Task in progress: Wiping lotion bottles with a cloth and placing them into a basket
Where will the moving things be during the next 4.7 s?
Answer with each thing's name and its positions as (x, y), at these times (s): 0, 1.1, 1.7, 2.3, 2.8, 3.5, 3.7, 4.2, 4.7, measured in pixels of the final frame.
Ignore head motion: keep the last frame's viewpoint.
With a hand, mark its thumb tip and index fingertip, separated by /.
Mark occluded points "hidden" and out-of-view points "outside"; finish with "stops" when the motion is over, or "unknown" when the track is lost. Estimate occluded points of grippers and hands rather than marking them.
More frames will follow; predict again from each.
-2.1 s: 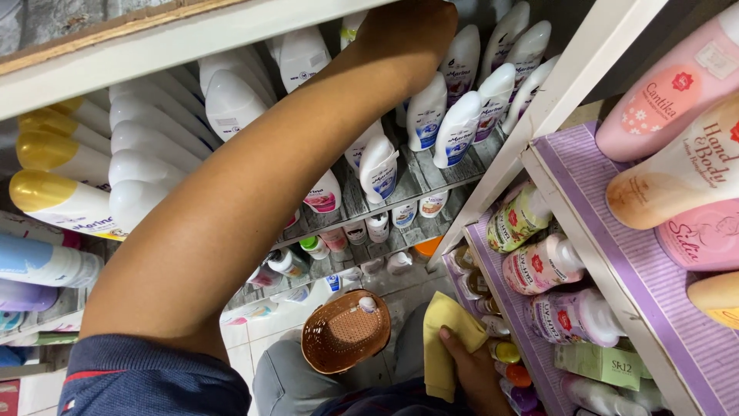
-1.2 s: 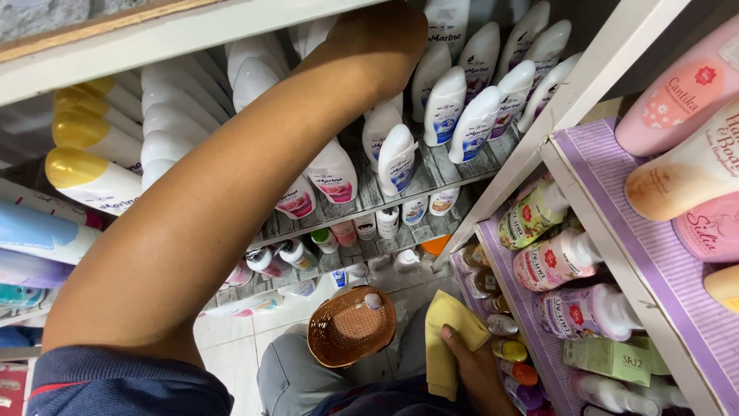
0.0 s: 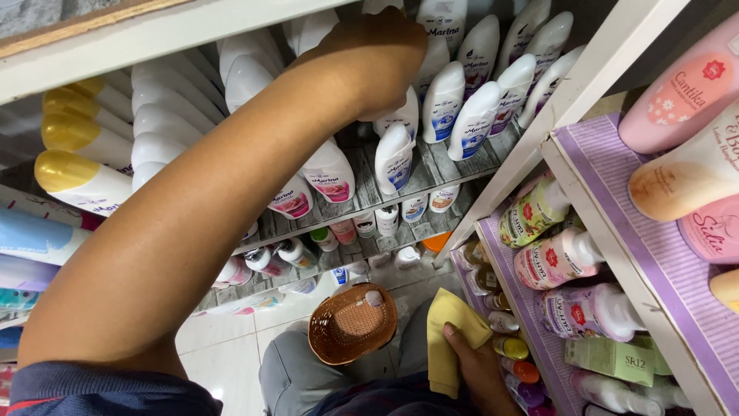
yellow cloth: (449, 333) (448, 331) (447, 336) (450, 340) (449, 341) (447, 341) (448, 345) (451, 341) (477, 351)
small white lotion bottle with blue label: (394, 159) (420, 147) stops
small white lotion bottle with pink label: (330, 172) hidden (338, 175) (361, 161) (357, 165) (328, 156) stops
left hand: (382, 88)/(389, 65) (418, 127)/(421, 102) (315, 158)/(313, 140) (344, 135)/(336, 122) (329, 125)/(335, 118) (334, 151)/(328, 138) (351, 223)/(356, 202) (373, 312)/(376, 304) (375, 292)/(373, 281)
right hand: (450, 332)/(452, 324) (448, 330)/(451, 318) (447, 337)/(446, 325) (449, 340)/(446, 330) (448, 342)/(446, 330) (448, 344)/(449, 328) (448, 348)/(447, 333) (449, 345)/(457, 326) (473, 354)/(473, 342)

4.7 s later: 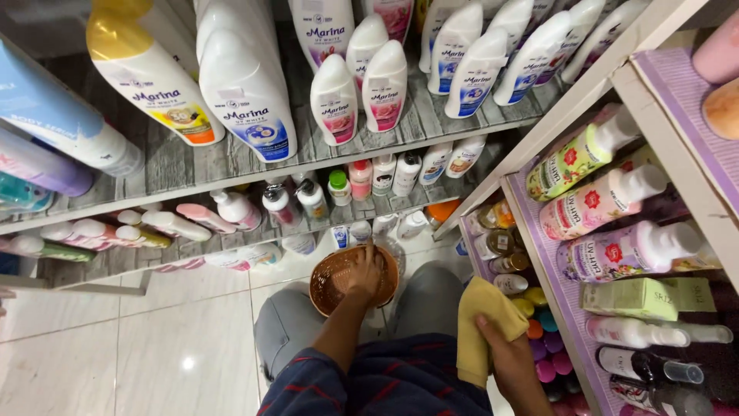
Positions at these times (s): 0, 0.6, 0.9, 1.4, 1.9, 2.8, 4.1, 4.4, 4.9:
yellow cloth: (485, 320) (479, 313) (455, 279) (435, 298) (439, 310) (448, 327) (462, 311) stops
small white lotion bottle with blue label: hidden (382, 261) (394, 305) (409, 303) (431, 301) (475, 274) (439, 117) stops
small white lotion bottle with blue label: (476, 75) (476, 75) (476, 75) (476, 75) (476, 75) (476, 75) (476, 75) (476, 75) (481, 91)
left hand: (376, 267)/(375, 255) (371, 271)/(367, 259) (382, 277)/(384, 262) (395, 269)/(393, 260) (418, 264)/(414, 250) (492, 289)/(478, 243) (440, 90)/(445, 63) (462, 88)/(460, 52) (479, 61)/(481, 35)
right hand: (482, 322)/(481, 312) (479, 319)/(478, 305) (433, 309)/(436, 281) (409, 324)/(413, 291) (424, 310)/(420, 282) (465, 285)/(443, 282) (469, 301)/(460, 291) (469, 301)/(459, 292) (471, 301)/(465, 290)

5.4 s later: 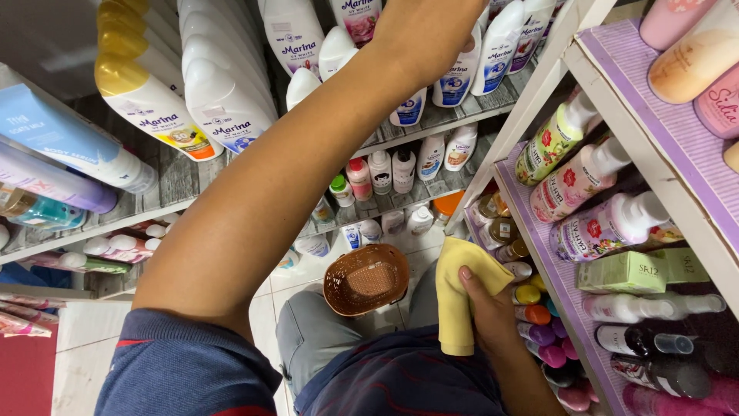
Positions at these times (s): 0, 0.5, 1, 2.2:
yellow cloth: (464, 284) (463, 286) (462, 284) (453, 270)
small white lotion bottle with blue label: (408, 106) (408, 106) (412, 88) (405, 74)
left hand: (462, 34)/(468, 10) (422, 59)/(427, 19) (415, 55)/(416, 34) (257, 218)/(250, 214)

